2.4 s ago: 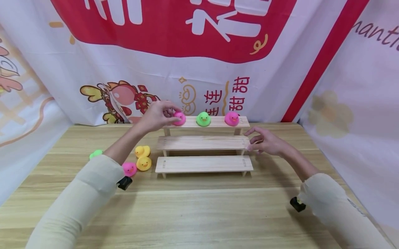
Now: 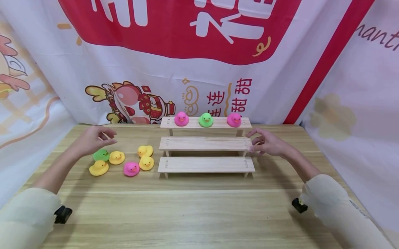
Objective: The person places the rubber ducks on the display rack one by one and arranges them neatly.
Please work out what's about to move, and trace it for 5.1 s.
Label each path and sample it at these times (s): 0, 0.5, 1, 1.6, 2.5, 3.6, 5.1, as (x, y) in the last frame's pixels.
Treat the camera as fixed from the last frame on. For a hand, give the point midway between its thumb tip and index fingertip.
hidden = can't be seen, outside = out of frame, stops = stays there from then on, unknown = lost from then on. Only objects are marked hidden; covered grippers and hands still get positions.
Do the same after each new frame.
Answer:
green rubber duck: (101, 156) (101, 156) (101, 155) (104, 152) (120, 142) (140, 139) (163, 139)
left hand: (115, 139) (102, 147) (104, 151) (105, 149) (121, 140) (139, 138) (162, 137)

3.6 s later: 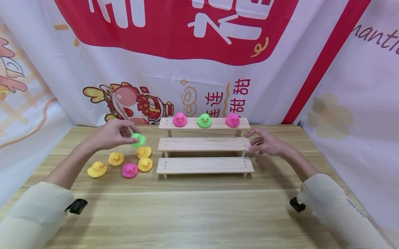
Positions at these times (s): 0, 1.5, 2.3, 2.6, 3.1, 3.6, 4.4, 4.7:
green rubber duck: (138, 140) (161, 140) (174, 140) (179, 140) (188, 140) (196, 140) (215, 141) (221, 142)
left hand: (137, 139) (160, 138) (173, 138) (178, 138) (186, 138) (194, 139) (215, 139) (221, 140)

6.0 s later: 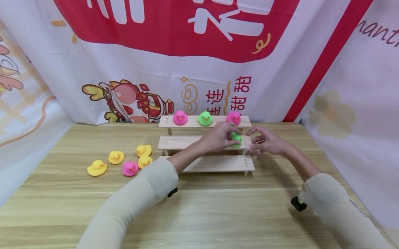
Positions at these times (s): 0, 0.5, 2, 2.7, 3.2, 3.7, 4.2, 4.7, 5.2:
left hand: (238, 140) (238, 140) (211, 136) (173, 133) (151, 133) (133, 139) (123, 147) (122, 153) (118, 157)

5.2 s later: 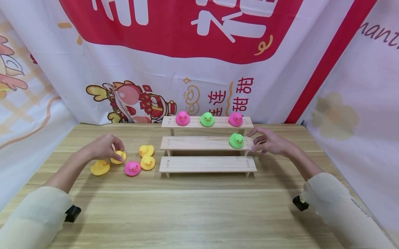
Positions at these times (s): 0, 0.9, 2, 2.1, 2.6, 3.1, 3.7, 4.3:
yellow rubber duck: (118, 157) (128, 148) (141, 145) (143, 145) (151, 143) (159, 142) (171, 142) (181, 141)
left hand: (121, 157) (129, 148) (141, 143) (143, 143) (150, 142) (158, 141) (169, 141) (178, 140)

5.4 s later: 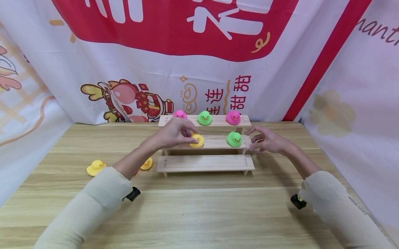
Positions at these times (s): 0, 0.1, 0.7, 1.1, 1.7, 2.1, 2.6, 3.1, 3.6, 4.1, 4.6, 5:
yellow rubber duck: (196, 141) (198, 141) (205, 140) stops
left hand: (196, 140) (197, 140) (205, 139) (208, 140) (206, 138) (199, 137) (182, 138) (161, 137) (140, 142) (118, 149) (106, 159) (106, 162)

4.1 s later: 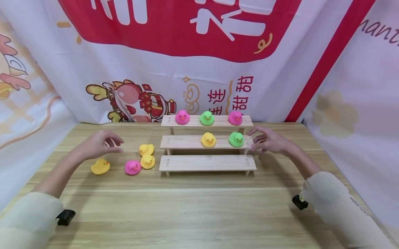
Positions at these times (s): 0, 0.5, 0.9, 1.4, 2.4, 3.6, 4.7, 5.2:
yellow rubber duck: (100, 167) (100, 167) (100, 167) (104, 162) (118, 145) (146, 135) (166, 139) (178, 139)
left hand: (121, 148) (110, 158) (110, 161) (107, 159) (117, 144) (143, 134) (165, 137) (175, 137)

